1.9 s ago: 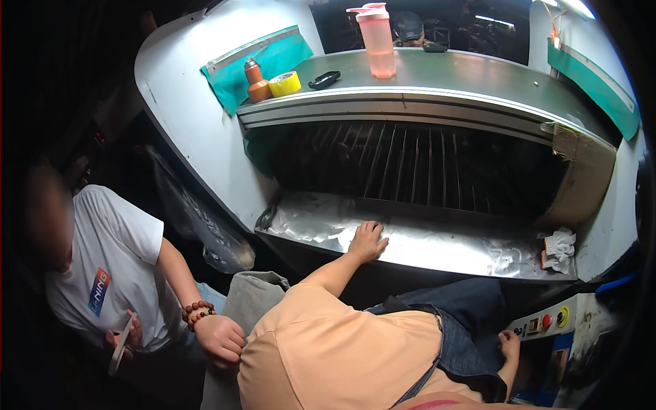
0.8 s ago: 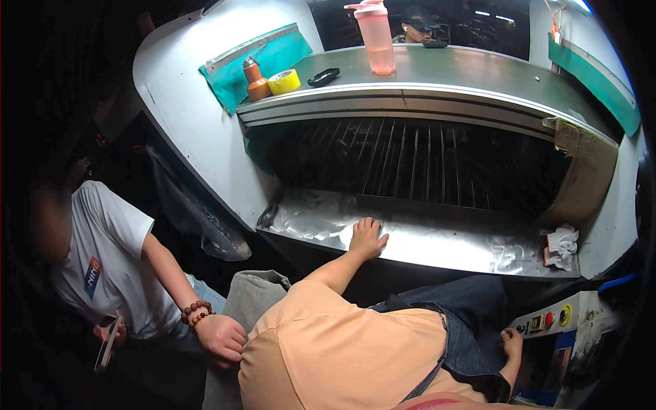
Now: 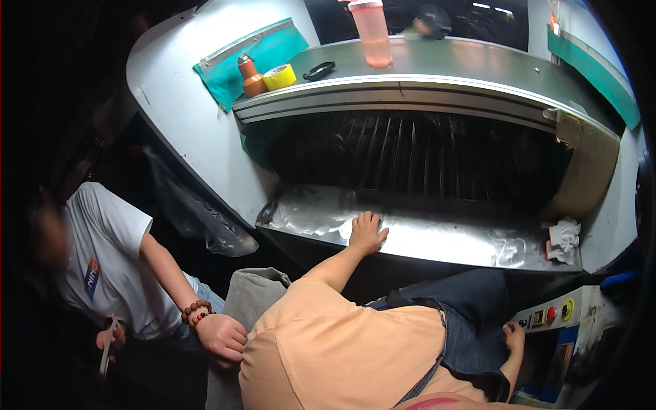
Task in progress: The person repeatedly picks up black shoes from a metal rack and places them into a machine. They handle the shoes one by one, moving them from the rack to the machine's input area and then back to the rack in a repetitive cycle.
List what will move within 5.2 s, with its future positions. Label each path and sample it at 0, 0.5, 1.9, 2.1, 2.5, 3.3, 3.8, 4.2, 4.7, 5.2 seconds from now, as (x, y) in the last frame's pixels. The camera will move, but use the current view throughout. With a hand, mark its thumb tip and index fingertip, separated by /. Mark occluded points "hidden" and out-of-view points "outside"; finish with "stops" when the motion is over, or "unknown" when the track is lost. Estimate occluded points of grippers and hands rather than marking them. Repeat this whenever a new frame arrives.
black ankle boot: hidden hidden hidden hidden hidden hidden (416, 144) (416, 146) (474, 202) (524, 299)
left hand: (386, 230)/(377, 217) (383, 231)/(377, 218) (384, 231)/(377, 218) (385, 231)/(377, 219) (387, 216)/(381, 211) (410, 142)/(399, 138) (409, 131)/(399, 130) (405, 128)/(400, 130) (459, 190)/(467, 198) (524, 265)/(527, 281)
right hand: (504, 326)/(506, 325) (506, 331)/(508, 329) outside outside outside (500, 390)/(517, 392) (498, 391)/(514, 395) (498, 393)/(513, 396) (502, 307)/(542, 272) (504, 365)/(562, 337)

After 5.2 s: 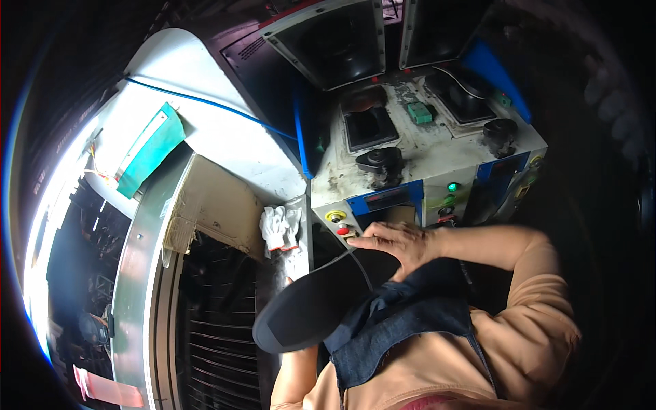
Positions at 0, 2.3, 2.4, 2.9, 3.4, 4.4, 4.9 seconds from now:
black ankle boot: (323, 299) (367, 119) (367, 119) (367, 119) hidden hidden hidden
black ankle boot: (461, 90) (461, 90) (461, 90) (461, 90) (462, 90) (458, 107) (303, 281)
left hand: (299, 288)/(313, 278) (308, 264)/(304, 264) (314, 259)/(312, 260) (349, 235)/(349, 235) (307, 269)/(302, 274) (343, 252)/(335, 253) (281, 315)/(282, 301)
right hand: (393, 281)/(352, 240) (394, 146)/(394, 140) (414, 162)/(414, 160) (447, 212)/(447, 209) (473, 99)/(477, 81) (491, 120)/(479, 101) (339, 280)/(323, 263)

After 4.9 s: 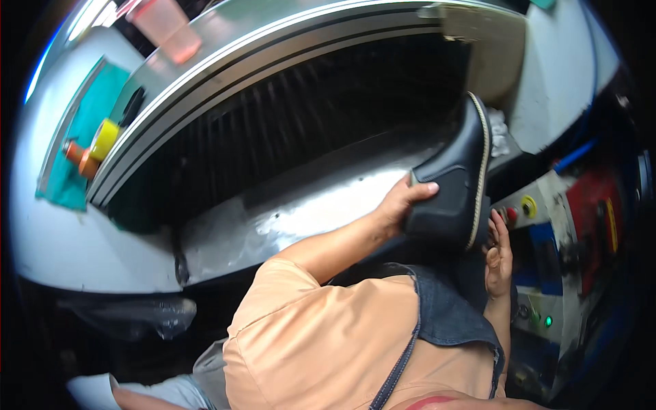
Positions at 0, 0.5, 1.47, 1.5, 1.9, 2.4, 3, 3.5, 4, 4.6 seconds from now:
black ankle boot: (456, 184) (213, 148) hidden hidden hidden hidden hidden hidden hidden hidden
left hand: (438, 188)/(443, 177) (223, 162)/(214, 157) (373, 155)/(367, 153) (379, 158)/(373, 155) (378, 157)/(370, 156) (377, 156)/(370, 155) (377, 156)/(370, 155) (379, 157)/(371, 156) (383, 161)/(377, 157) (374, 145)/(368, 146)
right hand: (502, 255)/(497, 215) (500, 243)/(493, 234) (496, 269)/(498, 269) (497, 269)/(499, 270) (500, 277)/(501, 279) (502, 280)/(503, 283) (502, 279)/(503, 282) (504, 282)/(505, 284) (508, 282)/(508, 283) (510, 283)/(510, 283)

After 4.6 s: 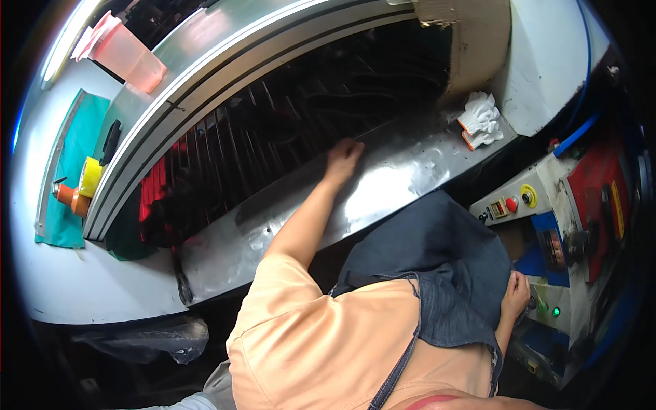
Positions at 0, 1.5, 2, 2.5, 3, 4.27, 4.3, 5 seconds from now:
black ankle boot: hidden (432, 214) (487, 266) (593, 325) (617, 298) (613, 291) (613, 292) (617, 303)
left hand: (359, 146)/(353, 147) (448, 212)/(470, 208) (543, 252)/(540, 283) (525, 229)/(522, 224) (428, 163)/(427, 147) (460, 172)/(462, 162) (476, 186)/(479, 178) (528, 306)/(531, 303)
right hand: (515, 274)/(515, 273) (491, 243)/(494, 216) (503, 322)/(552, 314) (578, 378)/(585, 357) unknown

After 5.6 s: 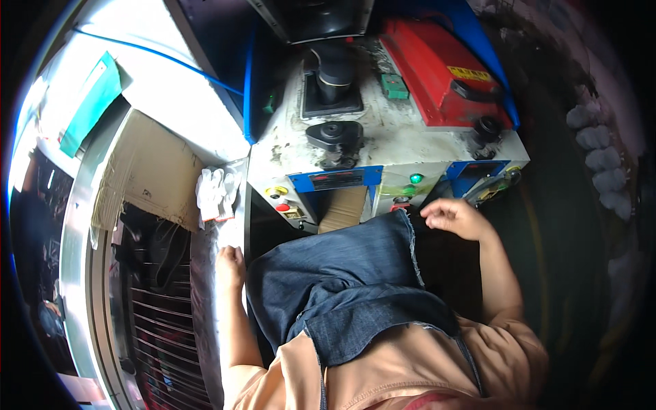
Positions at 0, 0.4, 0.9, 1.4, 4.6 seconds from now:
black ankle boot: (333, 70) (339, 70) (326, 61) (220, 246) hidden
left hand: (239, 249)/(236, 255) (237, 260)/(232, 264) (239, 261)/(235, 265) (218, 274)/(228, 250) (233, 285)/(227, 281)
right hand: (431, 220)/(424, 213) (335, 75)/(358, 52) (347, 44)/(347, 47) (262, 248)/(255, 212) unknown

